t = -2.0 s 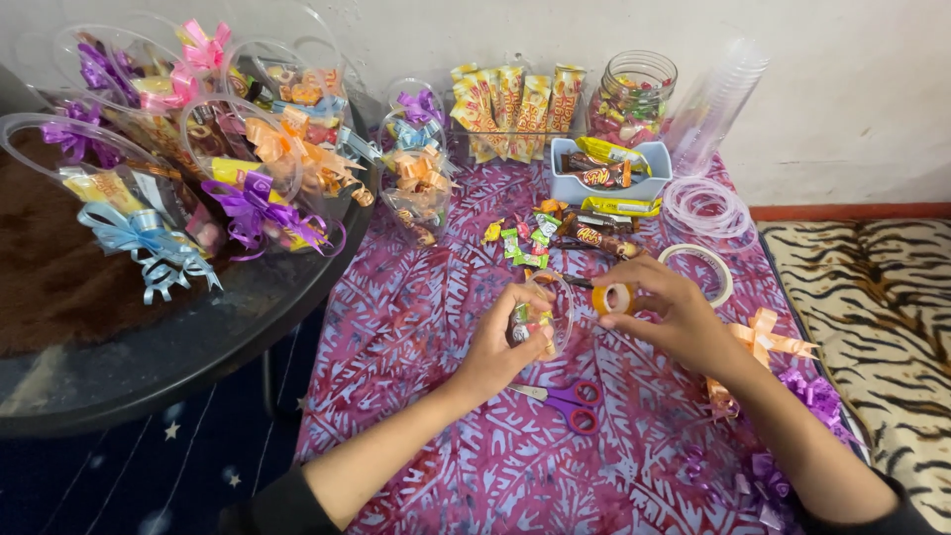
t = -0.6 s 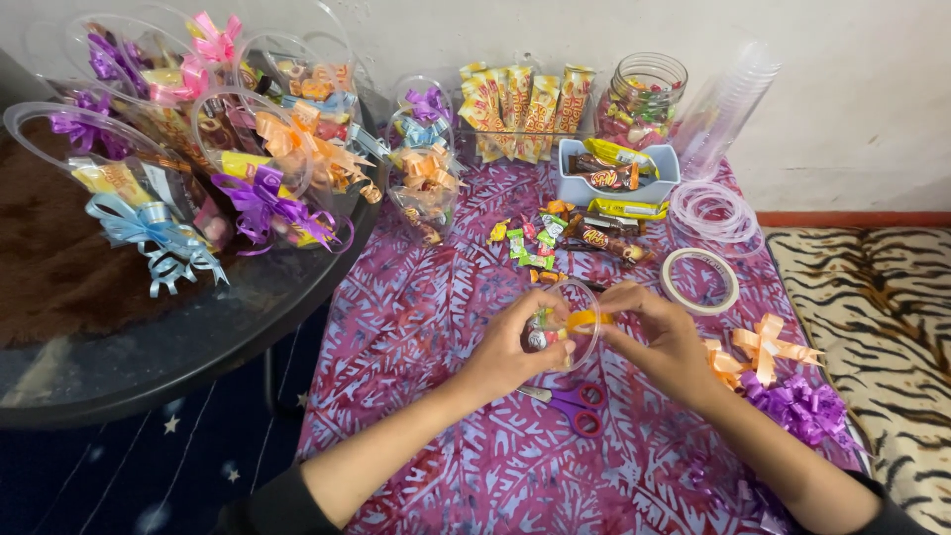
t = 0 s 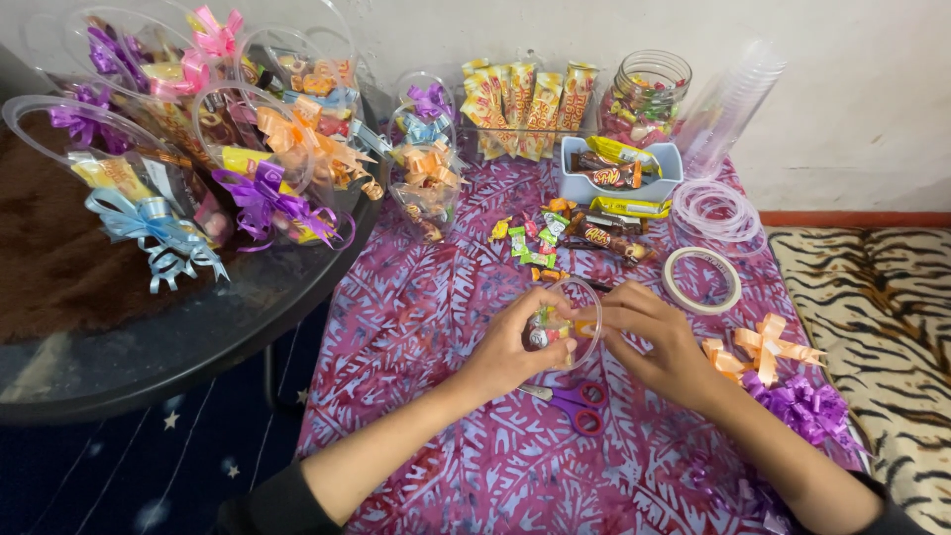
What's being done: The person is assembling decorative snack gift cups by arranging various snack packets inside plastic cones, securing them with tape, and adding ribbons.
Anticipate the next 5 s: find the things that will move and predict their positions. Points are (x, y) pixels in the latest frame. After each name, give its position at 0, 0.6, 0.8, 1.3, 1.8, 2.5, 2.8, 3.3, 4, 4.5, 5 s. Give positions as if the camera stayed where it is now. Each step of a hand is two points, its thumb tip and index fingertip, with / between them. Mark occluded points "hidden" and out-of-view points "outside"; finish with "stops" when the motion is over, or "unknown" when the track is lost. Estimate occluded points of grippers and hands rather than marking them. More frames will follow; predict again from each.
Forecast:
clear plastic snack gift cup: (554, 327) (553, 327) (554, 328) (553, 327) (550, 325) (547, 327) (546, 327) (543, 331) (533, 330) stops
small orange tape roll: (593, 322) (608, 320) (613, 319) (607, 323) (601, 330) (599, 330) (598, 330) (596, 330) (607, 323) stops
left hand: (575, 346)/(571, 310) (573, 347)/(570, 310) (571, 346)/(570, 309) (572, 346)/(572, 310) (568, 342)/(567, 307) (567, 340)/(564, 310) (566, 336)/(563, 311) (560, 339)/(571, 328) (533, 312)/(556, 319) (538, 319)/(522, 280) (544, 325)/(549, 286)
right hand: (596, 329)/(586, 326) (598, 331)/(590, 347) (600, 330)/(570, 328) (595, 339)/(570, 340) (591, 336)/(588, 330) (603, 339)/(581, 340) (596, 339)/(576, 334) (591, 340)/(589, 321) (598, 346)/(594, 319) (576, 409)/(568, 388) (593, 418)/(550, 378)

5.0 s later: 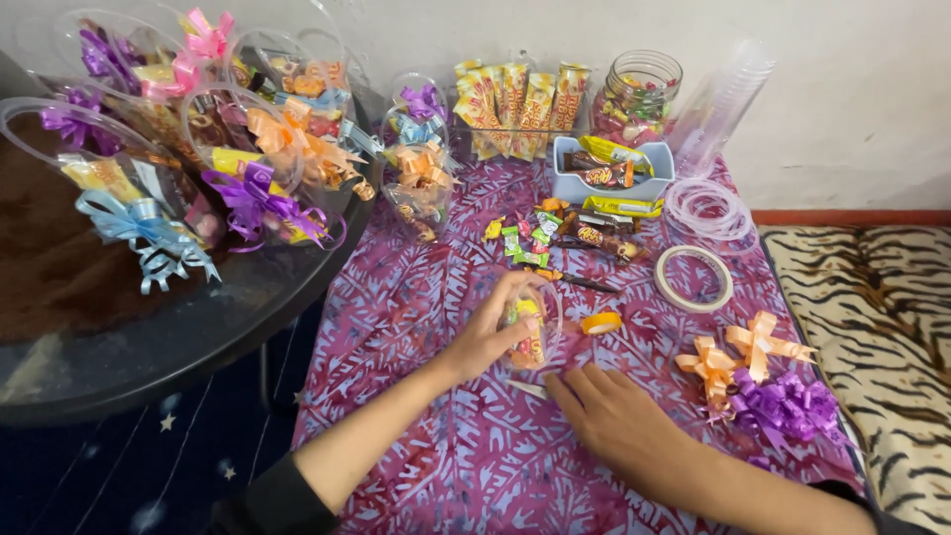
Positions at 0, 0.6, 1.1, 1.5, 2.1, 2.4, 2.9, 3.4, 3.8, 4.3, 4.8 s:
clear plastic snack gift cup: (526, 328) (526, 332) (526, 334) (526, 335) (526, 335) (525, 335) (525, 334) (529, 337) (522, 334) (534, 335) (525, 307)
purple-handled scissors: (544, 394) (609, 398) (577, 383) (579, 387) (600, 423) stops
left hand: (538, 323)/(543, 284) (542, 327)/(556, 305) (539, 324)/(556, 313) (539, 323)/(555, 323) (539, 324)/(555, 325) (538, 325)/(554, 324) (541, 325)/(558, 313) (546, 326)/(557, 314) (540, 326)/(550, 308) (542, 322)/(541, 310) (522, 304)/(516, 273)
right hand: (588, 415)/(545, 376) (634, 428)/(592, 402) (582, 397)/(569, 388) (580, 407)/(570, 386) (608, 445)/(591, 406) (616, 457)/(604, 430) (595, 321)/(578, 306) (610, 341)/(599, 319) (610, 350)/(605, 332) (719, 335)/(710, 316) (793, 407)/(797, 399)

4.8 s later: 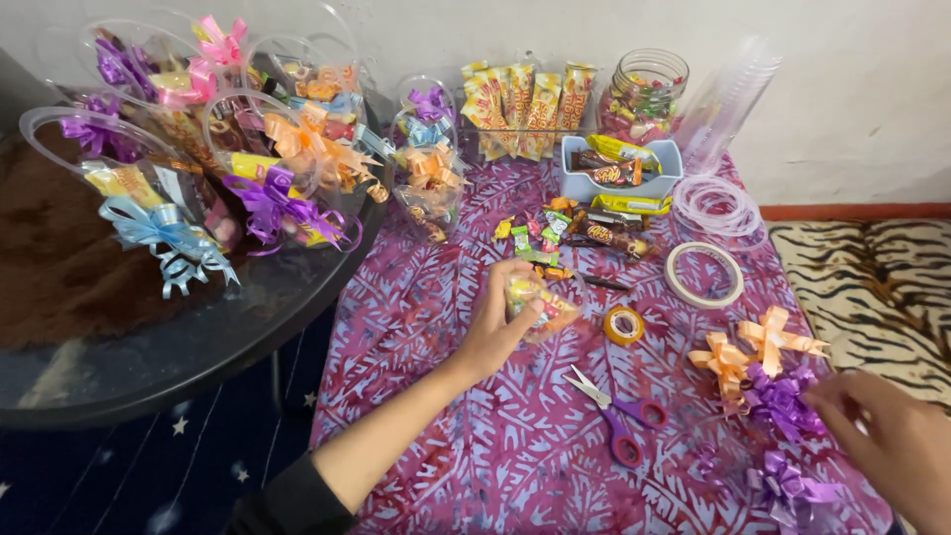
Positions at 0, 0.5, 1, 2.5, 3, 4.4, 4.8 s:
purple ribbon bow: (792, 487) (792, 487) (786, 490) (732, 369) (554, 316) (557, 311) (551, 316)
left hand: (537, 303)/(530, 273) (546, 302)/(537, 277) (541, 317)/(542, 279) (552, 314)/(532, 273) (544, 321)/(538, 271) (541, 321)/(549, 272) (544, 321)/(550, 272)
right hand: (807, 406)/(811, 397) (787, 495)/(798, 460) (777, 508)/(773, 449) (726, 368)/(713, 310) (571, 314)/(553, 284) (567, 293)/(563, 279) (565, 294)/(565, 283)

